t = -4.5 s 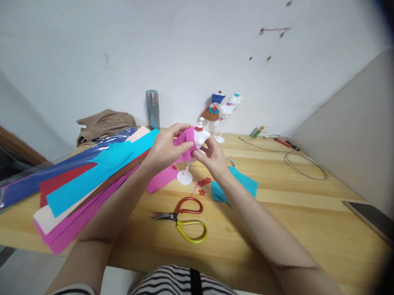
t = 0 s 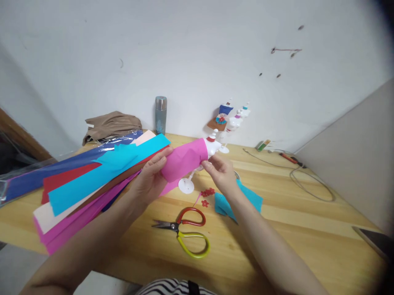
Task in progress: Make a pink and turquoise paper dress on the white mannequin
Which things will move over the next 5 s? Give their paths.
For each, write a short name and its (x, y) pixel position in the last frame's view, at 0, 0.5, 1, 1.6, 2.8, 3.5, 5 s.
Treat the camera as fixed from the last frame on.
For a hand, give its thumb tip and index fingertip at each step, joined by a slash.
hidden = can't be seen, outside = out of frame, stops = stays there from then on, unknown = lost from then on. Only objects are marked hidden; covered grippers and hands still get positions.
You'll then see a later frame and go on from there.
large pink paper piece: (185, 160) (184, 159) (190, 157) (187, 157) (189, 155) (189, 155) (192, 153)
left hand: (171, 154)/(173, 149) (176, 145)/(173, 133) (201, 144)/(206, 141) (199, 144)/(202, 138) (197, 144)/(204, 139) (197, 145)/(204, 140) (199, 146)/(208, 125)

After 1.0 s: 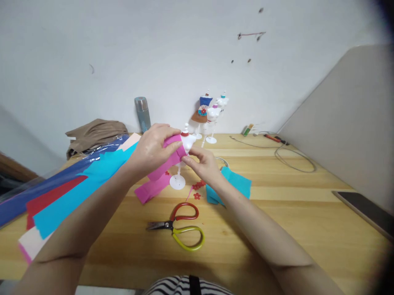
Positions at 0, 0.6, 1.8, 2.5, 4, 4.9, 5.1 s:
left hand: (178, 142)/(184, 138) (176, 142)/(179, 136) (175, 143)/(181, 136) (175, 143)/(181, 137) (177, 144)/(183, 122) (162, 143)/(162, 133) (170, 145)/(171, 140)
right hand: (180, 157)/(175, 151) (182, 157)/(183, 151) (178, 159)/(177, 151) stops

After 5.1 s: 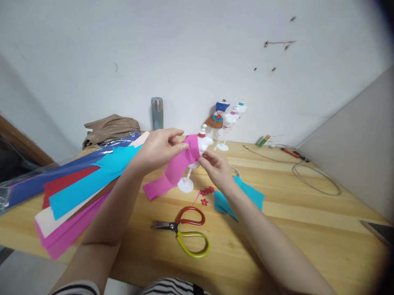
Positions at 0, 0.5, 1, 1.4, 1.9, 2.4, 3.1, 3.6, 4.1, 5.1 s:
left hand: (187, 145)/(186, 140) (188, 157)/(192, 157) (181, 159)/(184, 162) (172, 158)/(179, 147) (175, 170)/(183, 156) (168, 164)/(172, 165) (175, 169)/(183, 161) (154, 150)/(167, 149) (175, 174)/(181, 180) (172, 168)/(177, 176)

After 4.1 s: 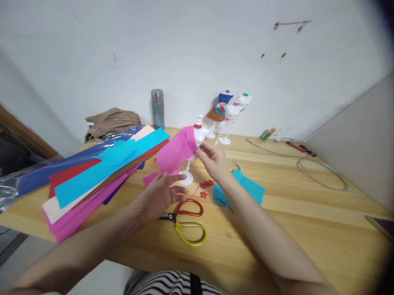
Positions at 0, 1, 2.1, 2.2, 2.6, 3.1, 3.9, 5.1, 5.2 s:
large pink paper piece: (177, 150) (179, 146) (187, 141) (187, 142) (188, 143) (188, 142) (186, 149) (182, 149) (181, 149)
left hand: (172, 166)/(179, 173) (171, 161)/(175, 168) (190, 150)/(183, 122) (191, 154)/(184, 126) (184, 148)/(187, 140) (188, 148)/(194, 150) (185, 143)/(181, 151) (182, 130)/(191, 131) (182, 129)/(190, 131)

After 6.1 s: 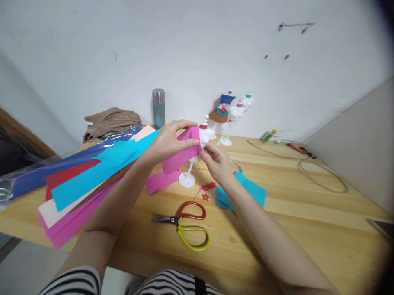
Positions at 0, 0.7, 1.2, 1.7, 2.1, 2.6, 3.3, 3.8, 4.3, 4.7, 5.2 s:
white mini mannequin with red collar: (198, 152) (198, 151) (198, 151) (198, 151) (197, 152) (197, 152) (198, 153) (197, 152) (197, 152) (201, 151) (227, 149)
large pink paper piece: (185, 149) (183, 150) (181, 150) (183, 150) (182, 150) (181, 149) (180, 147) (181, 148) (182, 149) (183, 149) (253, 132)
left hand: (199, 141)/(199, 127) (202, 143)/(203, 130) (202, 143)/(203, 129) (202, 143)/(204, 129) (202, 143)/(203, 119) (200, 144)/(201, 120) (182, 128)/(183, 123) (192, 127)/(190, 120) (196, 134)/(197, 124) (185, 123)/(187, 116) (189, 121)/(192, 118)
right hand: (198, 150)/(192, 146) (197, 150)/(191, 146) (199, 152)/(194, 142) (197, 150)/(191, 146) (197, 150)/(192, 146) (199, 151)/(193, 143) (198, 152)/(198, 138) (211, 143)/(209, 138) (193, 151)/(190, 143) (199, 148)/(195, 145) (240, 136)/(225, 132)

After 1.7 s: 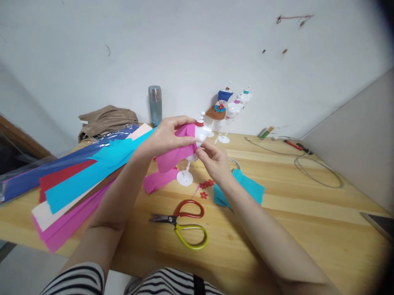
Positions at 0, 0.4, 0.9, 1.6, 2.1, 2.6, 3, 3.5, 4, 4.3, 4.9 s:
white mini mannequin with red collar: (195, 150) (194, 151) (193, 151) (194, 151) (194, 151) (194, 151) (198, 150) (225, 147) (219, 151) (217, 153) (215, 154)
large pink paper piece: (179, 148) (178, 148) (178, 148) (177, 146) (178, 146) (179, 148) (180, 148) (250, 129) (243, 131) (241, 132) (238, 133)
left hand: (198, 141)/(201, 127) (199, 142)/(200, 116) (197, 142)/(198, 118) (178, 126)/(179, 121) (188, 125)/(186, 118) (192, 132)/(193, 122) (181, 121)/(183, 114) (184, 119)/(188, 115) (209, 140)/(208, 133) (206, 133)/(201, 137) (209, 139)/(205, 142)
right hand: (193, 148)/(188, 145) (194, 149)/(188, 145) (196, 149)/(190, 142) (195, 150)/(194, 136) (208, 141)/(206, 136) (190, 150)/(187, 141) (196, 146)/(191, 144) (238, 133)/(222, 129) (225, 136)/(217, 137) (219, 137)/(215, 137) (217, 137)/(209, 138)

